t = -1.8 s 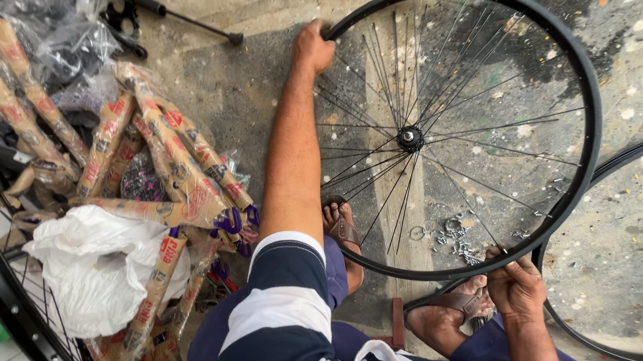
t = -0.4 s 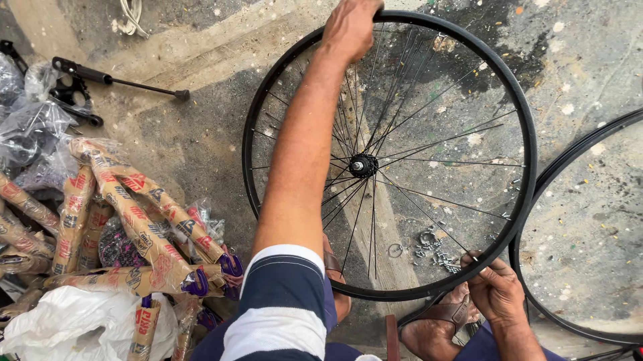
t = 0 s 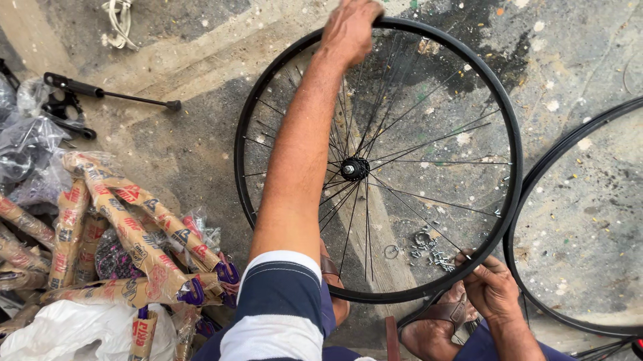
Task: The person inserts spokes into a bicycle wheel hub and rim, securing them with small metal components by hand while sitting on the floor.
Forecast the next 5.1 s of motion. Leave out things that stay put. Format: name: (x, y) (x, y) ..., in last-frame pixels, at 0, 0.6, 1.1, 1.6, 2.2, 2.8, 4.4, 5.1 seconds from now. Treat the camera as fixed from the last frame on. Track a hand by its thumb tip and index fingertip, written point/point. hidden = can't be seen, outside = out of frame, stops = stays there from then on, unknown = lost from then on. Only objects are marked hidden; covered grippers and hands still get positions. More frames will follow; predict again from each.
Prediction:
black spoked bicycle wheel: (376, 161) (375, 162) (368, 160) (359, 185) (354, 181) (352, 182) (344, 217) (370, 163)
left hand: (360, 28)/(379, 17) (417, 26)/(419, 30) (478, 100)/(484, 87) (453, 269)/(458, 263) (457, 259)/(463, 256) (458, 256)/(463, 255) (467, 249)/(461, 234) (475, 254)/(474, 240)
right hand: (475, 265)/(469, 253) (473, 266)/(466, 255) (471, 268)/(460, 257) (470, 274)/(480, 262) (462, 265)/(468, 258) (465, 265)/(468, 259) (470, 274)/(477, 268) (482, 257)/(488, 248)

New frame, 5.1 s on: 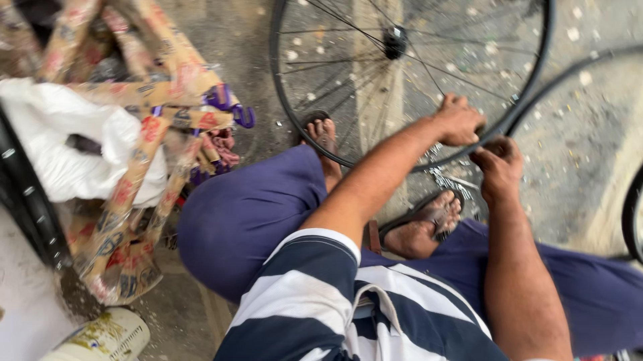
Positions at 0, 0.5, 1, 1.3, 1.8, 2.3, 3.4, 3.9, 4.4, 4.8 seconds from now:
black spoked bicycle wheel: (407, 42) (412, 37) (401, 42) (392, 47) (399, 46) stops
left hand: (479, 140)/(477, 134) (490, 132)/(485, 125) (473, 145)/(471, 135) (464, 141)/(463, 134) (465, 134)/(469, 120) (382, 96)/(375, 78) (385, 39)/(380, 34) (385, 43)/(380, 36) (347, 61)/(342, 63) (345, 90)/(339, 95)
right hand: (480, 149)/(488, 141) (503, 132)/(500, 131) (492, 132)/(481, 131) (487, 131)/(475, 136) (465, 139)/(462, 141) (452, 146)/(447, 160) (447, 153)/(439, 167) stops

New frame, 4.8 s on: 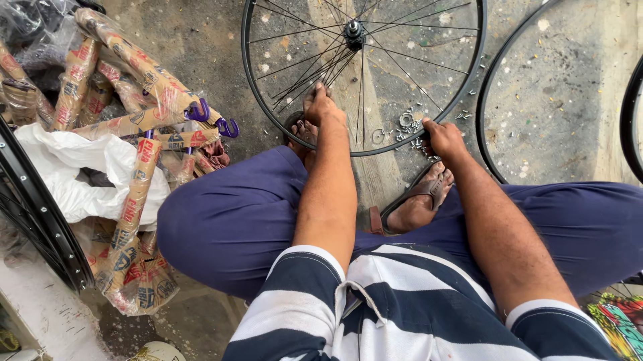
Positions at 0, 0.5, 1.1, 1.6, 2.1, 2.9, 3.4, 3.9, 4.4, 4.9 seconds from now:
black spoked bicycle wheel: (360, 35) (362, 33) (363, 34) (358, 43) (359, 55) (366, 74) stops
thin black spoke: (363, 95) (360, 91) (372, 83) (386, 83) (400, 78) (411, 79) stops
left hand: (315, 85)/(313, 91) (367, 111)/(363, 110) (387, 103)/(386, 101) (426, 117)/(415, 116) (444, 103)/(436, 107) (447, 106)/(438, 107) (444, 106)/(437, 107) (443, 108)/(433, 104) stops
right hand: (426, 120)/(425, 139) (421, 119)/(422, 136) (420, 124)/(422, 137) (453, 130)/(451, 121) (460, 122)/(460, 124) (452, 124)/(465, 118) (449, 125)/(462, 122) stops

